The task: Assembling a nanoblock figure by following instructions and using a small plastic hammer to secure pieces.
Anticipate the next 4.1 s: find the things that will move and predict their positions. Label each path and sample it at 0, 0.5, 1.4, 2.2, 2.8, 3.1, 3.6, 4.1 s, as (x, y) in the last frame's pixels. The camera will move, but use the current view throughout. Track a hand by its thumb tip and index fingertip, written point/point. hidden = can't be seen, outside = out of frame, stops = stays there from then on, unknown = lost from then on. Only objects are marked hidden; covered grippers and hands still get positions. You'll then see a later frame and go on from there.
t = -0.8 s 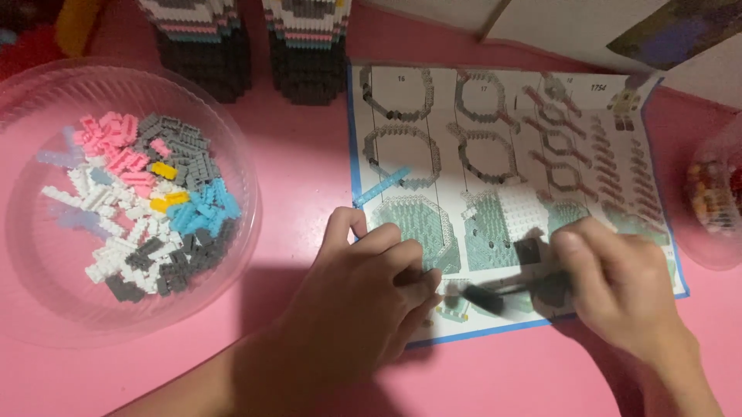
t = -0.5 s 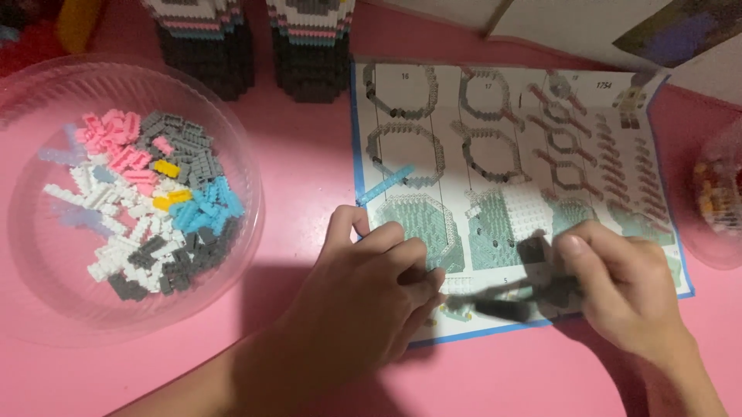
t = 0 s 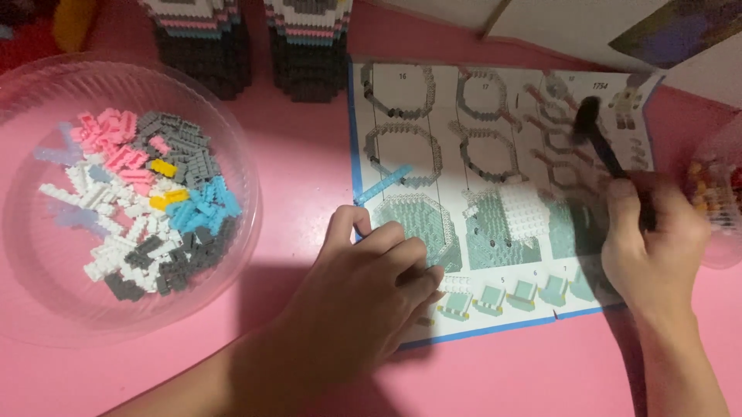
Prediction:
small black plastic hammer: (606, 153) (584, 172) stops
white nanoblock plate: (525, 212) (527, 212) (529, 212) (540, 207) stops
small white nanoblock strip: (454, 283) hidden hidden hidden hidden hidden (492, 269) (471, 263)
left hand: (436, 294)/(424, 286) (440, 289)/(417, 288) (421, 294)/(427, 265) (492, 297)/(480, 206) (473, 279)/(464, 262) (464, 259)/(456, 277) (493, 248)/(458, 260) (451, 252)/(445, 264)
right hand: (626, 190)/(620, 201) (475, 229)/(503, 208) (510, 199)/(509, 184) (484, 255)/(496, 253) (491, 261)/(510, 265) (481, 277)/(499, 251) (493, 280)/(487, 248) (490, 283)/(486, 262)

